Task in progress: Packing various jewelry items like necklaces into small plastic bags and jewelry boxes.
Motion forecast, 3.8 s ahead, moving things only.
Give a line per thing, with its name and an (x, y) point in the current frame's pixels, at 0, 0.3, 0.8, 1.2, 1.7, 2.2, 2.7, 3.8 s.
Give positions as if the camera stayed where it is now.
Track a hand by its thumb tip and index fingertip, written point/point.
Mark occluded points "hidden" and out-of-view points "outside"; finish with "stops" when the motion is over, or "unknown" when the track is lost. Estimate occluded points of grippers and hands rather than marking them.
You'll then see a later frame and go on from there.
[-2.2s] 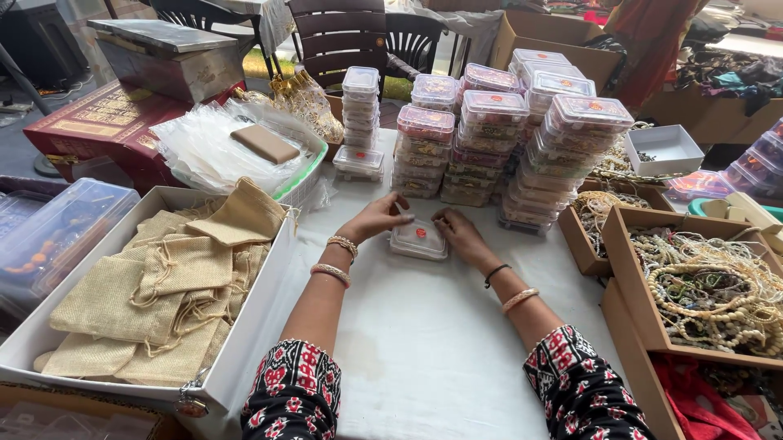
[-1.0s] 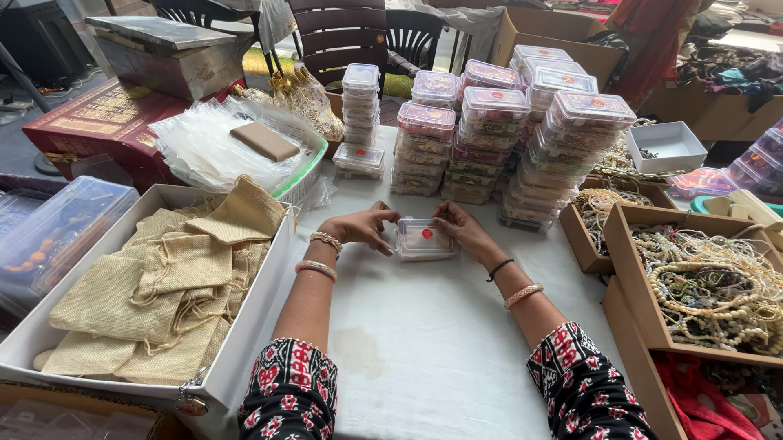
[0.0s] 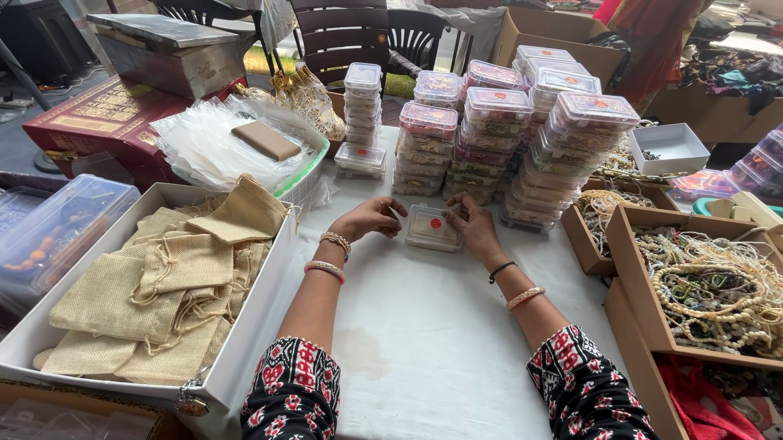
left hand: (397, 222)/(405, 216) (400, 219)/(405, 202) (409, 209)/(403, 175) (393, 212)/(399, 194) (408, 241)/(413, 234) (413, 232)/(417, 224) (414, 222)/(414, 217) (426, 226)/(430, 204)

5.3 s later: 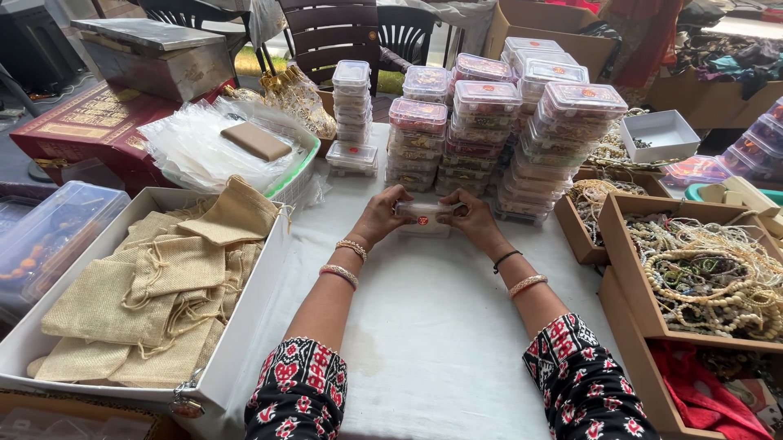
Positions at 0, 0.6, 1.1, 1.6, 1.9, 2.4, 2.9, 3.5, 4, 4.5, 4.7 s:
small clear plastic box with red sticker: (425, 219) (418, 215) (410, 226) (428, 203) (360, 168) (340, 156) (345, 152) (352, 150) (340, 152) stops
left hand: (415, 221)/(409, 200) (402, 211)/(397, 193) (403, 206)/(402, 196) (420, 204)/(398, 193) (352, 169)/(332, 164) (335, 154)/(309, 147) (343, 164)/(322, 147) (360, 160)/(342, 146) (413, 165)/(408, 163) (403, 226)/(401, 223) (402, 229)/(402, 226)
right hand: (437, 220)/(442, 206) (440, 216)/(439, 197) (425, 216)/(424, 211) (444, 204)/(450, 199) (428, 208)/(421, 214) (411, 224)/(410, 230) (411, 228)/(411, 232) (411, 227)/(411, 231) (405, 235)/(406, 233) (436, 228)/(442, 220) (457, 188)/(464, 186)

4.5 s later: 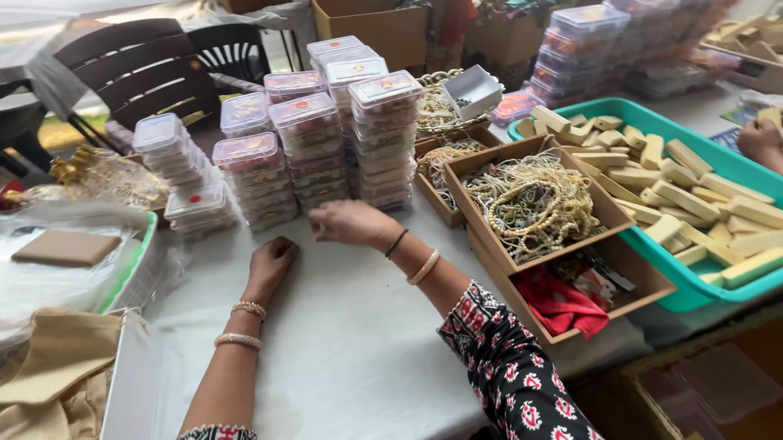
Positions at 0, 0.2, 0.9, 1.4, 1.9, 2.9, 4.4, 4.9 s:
thin cream bead necklace: hidden hidden hidden hidden hidden (459, 137) (458, 134) (453, 164)
right hand: (317, 243)/(321, 233) (309, 205)/(316, 199) (435, 161)/(438, 153) (452, 167)/(451, 156) (455, 153)/(465, 153) (461, 119)/(461, 109) (465, 103)/(460, 96) (446, 153)/(440, 148)

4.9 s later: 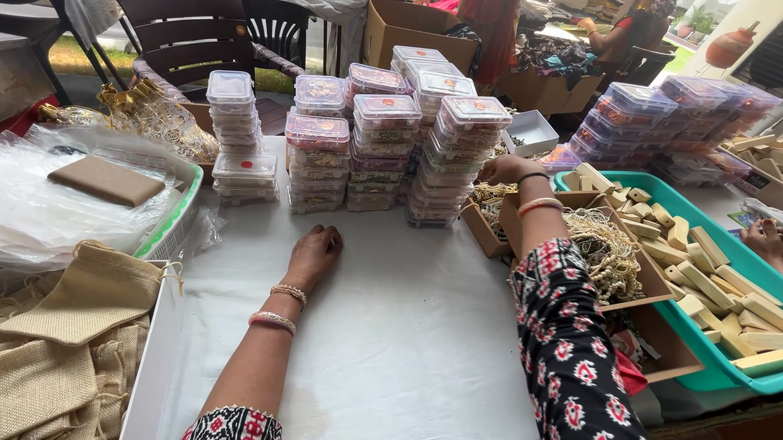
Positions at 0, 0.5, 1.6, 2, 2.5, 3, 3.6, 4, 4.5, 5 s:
thin cream bead necklace: (492, 196) hidden (500, 167) (497, 174) (495, 187) (492, 181) (522, 155) (543, 136) (557, 104) (425, 172)
left hand: (337, 245)/(336, 242) (338, 245)/(338, 242) (337, 244)/(337, 241) (338, 244)/(337, 241) (337, 244)/(337, 242) (337, 244)/(337, 240) (341, 244)/(341, 241) (341, 245)/(341, 241) (340, 244)/(341, 242) (349, 228)/(349, 231)
right hand: (489, 183)/(482, 177) (476, 195)/(484, 190) (510, 150)/(512, 141) (509, 161)/(506, 152) (505, 161)/(505, 161) (510, 166)/(505, 162) (550, 101)/(547, 95) (592, 61)/(591, 54) (600, 15)/(596, 13) (448, 104)/(440, 106)

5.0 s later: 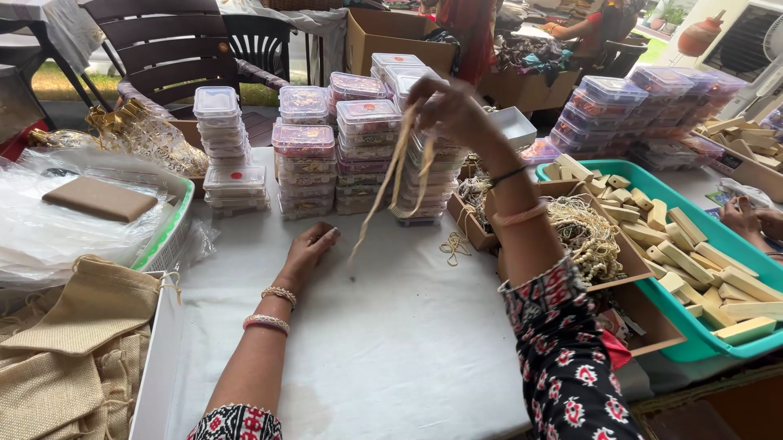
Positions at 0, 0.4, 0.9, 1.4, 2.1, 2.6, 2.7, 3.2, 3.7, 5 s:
thin cream bead necklace: (398, 171) (381, 245) (375, 263) stops
thin cream bead necklace: (455, 246) (455, 246) (455, 246) (444, 191) (522, 51) (406, 149) (387, 171) (379, 227) (382, 220) (545, 288)
left hand: (336, 232)/(337, 235) (355, 247)/(360, 245) (332, 231)/(335, 226) (340, 242)/(340, 238) (324, 238)/(327, 232) (372, 234)/(370, 220) (379, 232)/(378, 215) (361, 218)/(368, 216) (360, 215)/(368, 204) (346, 252)/(353, 249)
right hand: (419, 105)/(412, 107) (377, 216)/(369, 213) (452, 246)/(444, 235) (453, 162)/(450, 159) outside (419, 88)/(423, 79) (393, 132)/(394, 124) (376, 220)/(370, 204) (385, 213)/(376, 210) (585, 274)/(582, 265)

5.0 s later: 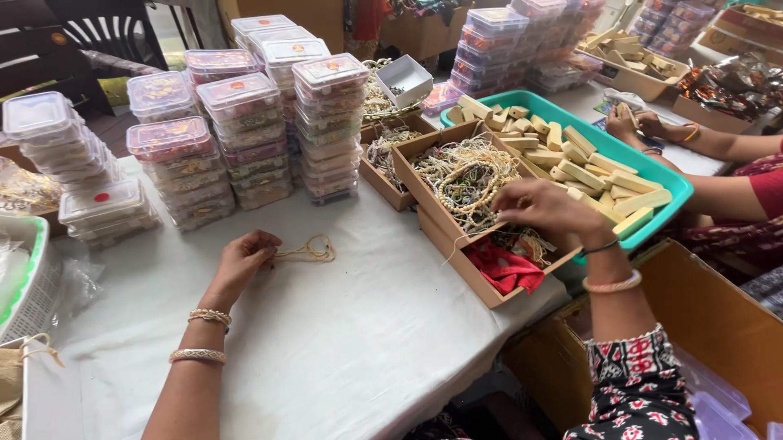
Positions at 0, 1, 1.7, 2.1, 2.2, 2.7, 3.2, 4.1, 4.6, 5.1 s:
thin cream bead necklace: (471, 237) (461, 238) (532, 200) (501, 181) (498, 178) (508, 123) (472, 153) hidden hidden hidden
thick cream bead necklace with tassel: (475, 183) (475, 183) (475, 183) (475, 183) (475, 183) (487, 176) (476, 175) (492, 168) (490, 117) (491, 85)
right hand: (503, 215)/(499, 208) (476, 240)/(468, 230) (557, 193)/(553, 189) (514, 174)/(516, 171) (505, 174)/(509, 169) (524, 77)/(526, 76) (486, 84)/(487, 78) (505, 125)/(509, 114) outside outside

